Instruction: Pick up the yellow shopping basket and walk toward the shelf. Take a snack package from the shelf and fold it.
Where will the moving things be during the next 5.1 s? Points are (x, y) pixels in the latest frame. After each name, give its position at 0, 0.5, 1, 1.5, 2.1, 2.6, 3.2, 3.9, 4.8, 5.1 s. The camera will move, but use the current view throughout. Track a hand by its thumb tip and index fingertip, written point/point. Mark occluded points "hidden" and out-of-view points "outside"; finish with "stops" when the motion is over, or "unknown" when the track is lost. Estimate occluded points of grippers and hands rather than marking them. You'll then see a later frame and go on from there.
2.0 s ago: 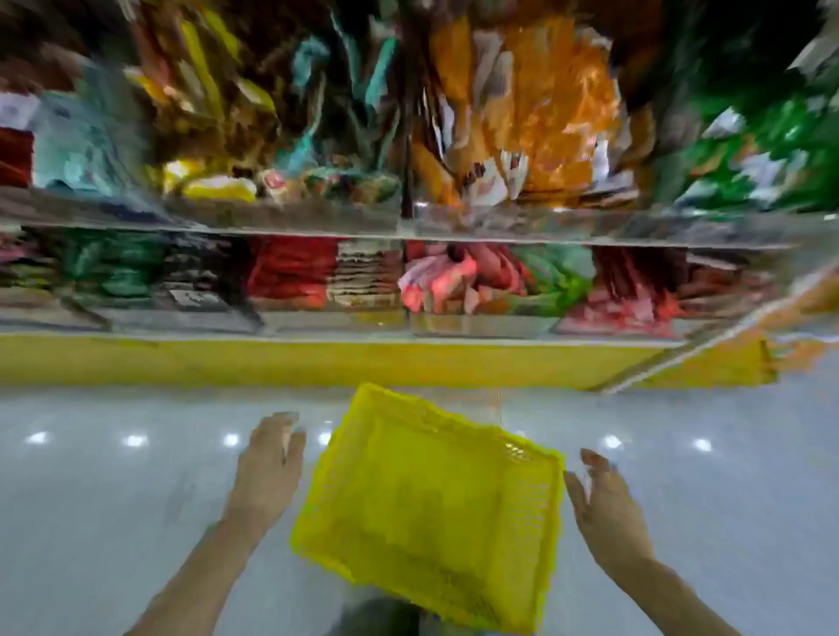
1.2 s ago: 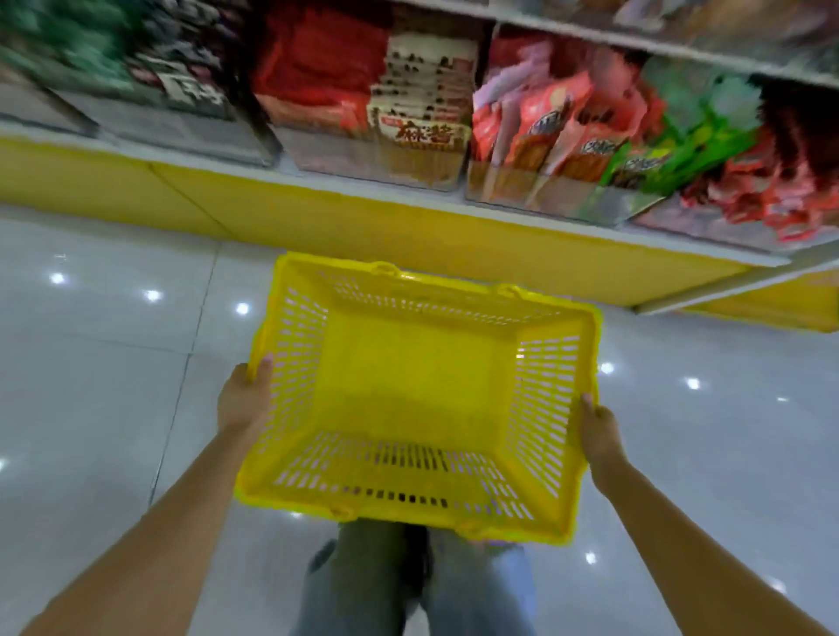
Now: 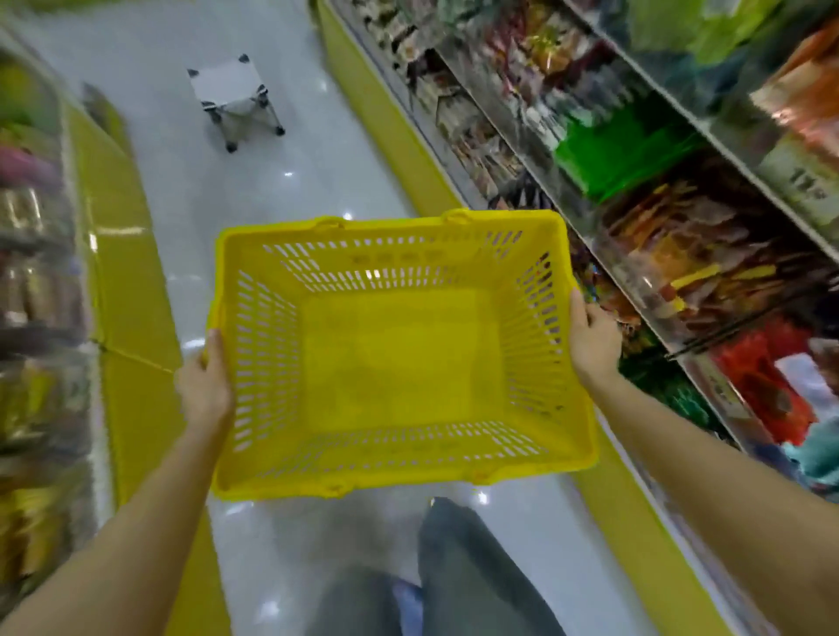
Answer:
yellow shopping basket: (400, 357) (238, 154) outside outside outside outside outside outside (269, 12) (271, 30)
left hand: (206, 330)/(227, 360) (81, 173)/(109, 202) (71, 16)/(98, 54) outside outside outside outside outside (256, 5)/(255, 14) (261, 20)/(261, 29)
right hand: (577, 290)/(566, 327) (382, 91)/(390, 123) outside outside outside outside outside outside (313, 45)/(314, 58) (319, 62)/(320, 75)

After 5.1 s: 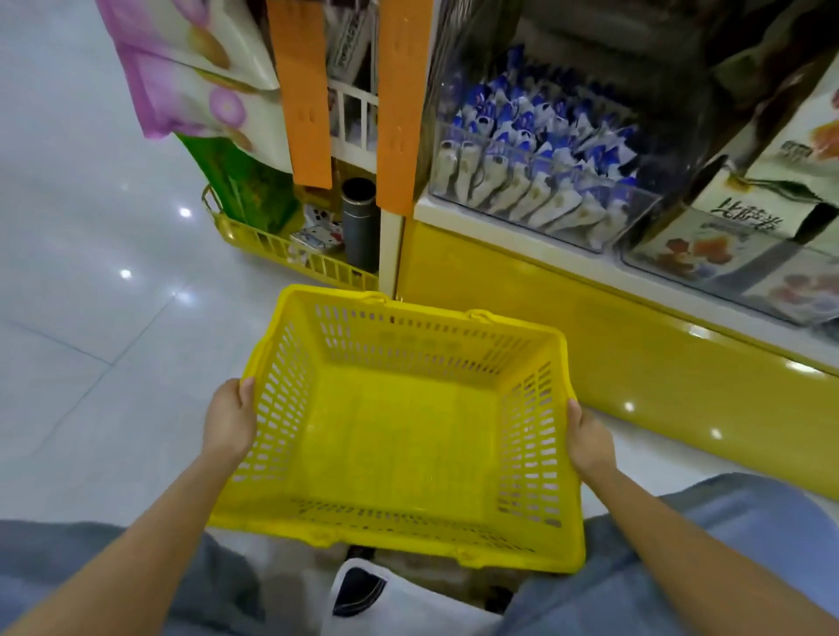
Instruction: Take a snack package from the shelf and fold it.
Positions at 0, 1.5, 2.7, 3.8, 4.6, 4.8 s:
yellow shopping basket: (409, 430) (419, 370) stops
blue and white cookie packet: hidden (464, 117) (444, 277) (444, 300) (443, 238) (455, 231)
left hand: (246, 380)/(250, 400) (468, 151)/(486, 106) (442, 234)/(445, 248) (441, 253)/(450, 271) (432, 227)/(441, 214) (450, 250)/(443, 203)
right hand: (574, 402)/(568, 420) (470, 82)/(466, 97) (446, 247)/(445, 251) (448, 262)/(450, 262) (460, 236)/(443, 235) (464, 233)/(448, 235)

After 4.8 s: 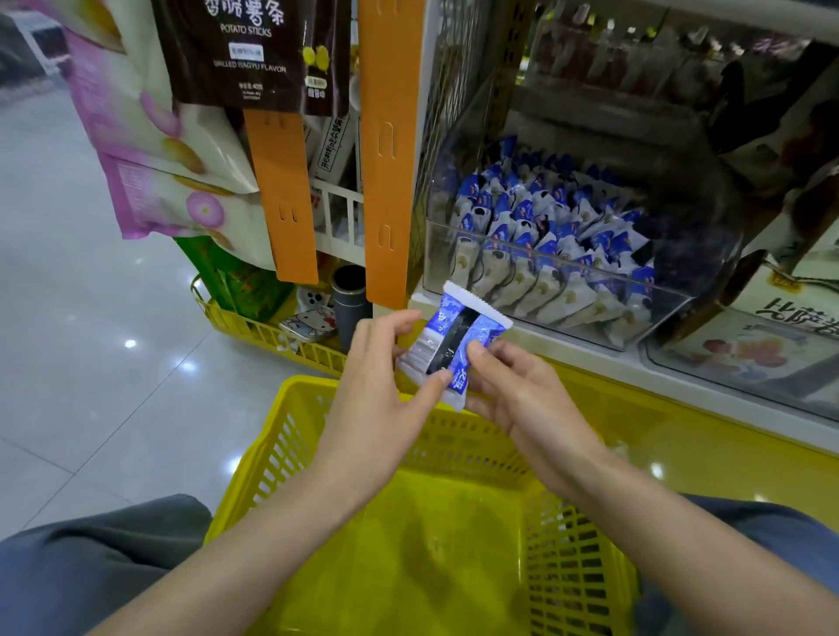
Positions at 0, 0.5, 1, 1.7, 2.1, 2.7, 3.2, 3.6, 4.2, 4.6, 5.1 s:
blue and white cookie packet: (452, 345) (448, 367) (437, 378) (430, 375) (403, 379) (388, 317) (399, 307) (412, 297) (432, 346) (462, 342) (480, 211)
blue and white cookie packet: hidden hidden hidden hidden hidden hidden (470, 206) (481, 197) (427, 398) (421, 387) (388, 329)
left hand: (447, 367)/(437, 316) (423, 374)/(432, 327) (425, 361)/(421, 335) (407, 332)/(432, 361) (378, 339)/(402, 344) (381, 310)/(381, 304) (386, 301)/(384, 292) (396, 304)/(403, 298) (438, 347)/(445, 357) (449, 354)/(454, 358) (381, 309)/(390, 309)
right hand: (463, 346)/(445, 346) (440, 369)/(446, 355) (421, 388)/(441, 369) (396, 405)/(437, 322) (404, 377)/(398, 362) (473, 179)/(473, 182) (469, 205)/(480, 223) (509, 141)/(513, 123) (463, 339)/(446, 332) (468, 320)/(461, 328) (473, 185)/(490, 177)

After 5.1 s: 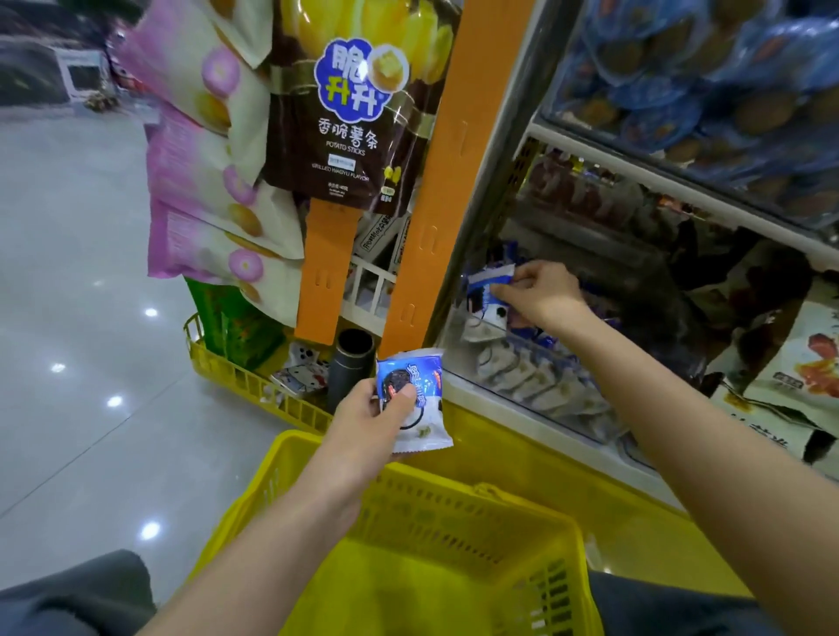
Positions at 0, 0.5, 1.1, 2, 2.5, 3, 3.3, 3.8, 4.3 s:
blue and white cookie packet: (488, 303) (462, 327) (463, 339) stops
blue and white cookie packet: (414, 401) (419, 388) (451, 455) (449, 410) (452, 472) (465, 421) (438, 409) (454, 418) (456, 439)
left hand: (412, 382)/(417, 383) (409, 367)/(416, 365) (457, 446)/(451, 413) (428, 407)/(433, 403) (443, 423)/(452, 441) (425, 400)/(430, 429) (436, 400)/(457, 407) (455, 427)/(438, 381) (442, 431)/(448, 394)
right hand: (491, 283)/(504, 279) (469, 292)/(471, 302) (462, 415)/(464, 418) (466, 436)/(469, 414) (448, 430)/(442, 428) (483, 404)/(487, 408) (447, 454)/(445, 448) (465, 418)/(448, 412) (450, 436)/(451, 430)

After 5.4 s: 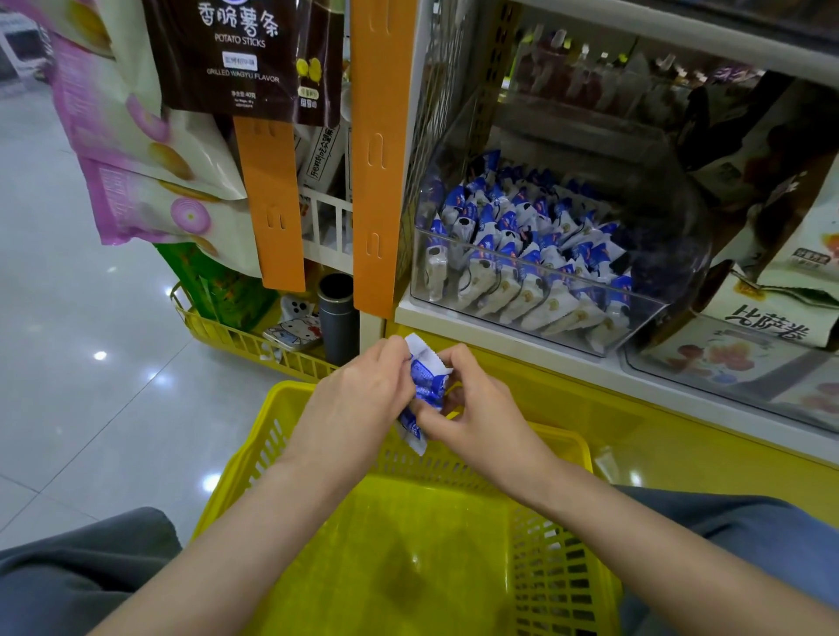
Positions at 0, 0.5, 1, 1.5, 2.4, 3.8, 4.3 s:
blue and white cookie packet: (425, 388) (412, 365) (408, 357) (408, 317) (408, 307) (475, 268) (475, 243)
blue and white cookie packet: hidden hidden hidden hidden (465, 265) (398, 323) (381, 300)
left hand: (411, 362)/(400, 370) (408, 341)/(412, 331) (377, 315)/(406, 328) (401, 318)/(413, 309) (395, 301)/(400, 289) (399, 293)/(410, 289) (375, 280)/(379, 268)
right hand: (406, 402)/(420, 376) (409, 387)/(411, 339) (406, 388)/(422, 350) (507, 226)/(497, 207) (462, 238)/(471, 237) (467, 237)/(482, 267) (467, 235)/(485, 236)

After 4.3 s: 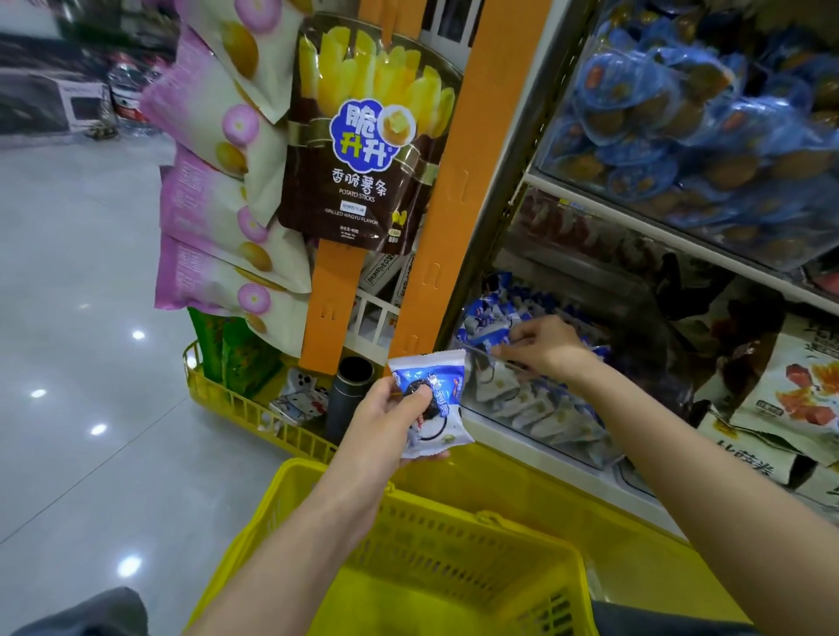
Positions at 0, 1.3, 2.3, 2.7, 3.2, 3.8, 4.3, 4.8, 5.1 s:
blue and white cookie packet: (493, 351) (486, 373) stops
blue and white cookie packet: (431, 403) (457, 506) (462, 460) (465, 501) (468, 514) (457, 442) (477, 445) (472, 470) (466, 479)
left hand: (430, 385)/(432, 374) (452, 443)/(451, 470) (425, 419)/(445, 428) (457, 448)/(467, 464) (460, 455)/(466, 475) (443, 443)/(449, 428) (471, 468)/(467, 428) (452, 462)/(460, 436) (455, 455)/(449, 448)
right hand: (492, 347)/(508, 351) (459, 464)/(455, 469) (454, 486)/(462, 461) (464, 462)/(465, 462) (465, 469)/(464, 471) (458, 484)/(454, 470) (481, 445)/(462, 441) (458, 469)/(464, 457) (450, 480)/(460, 469)

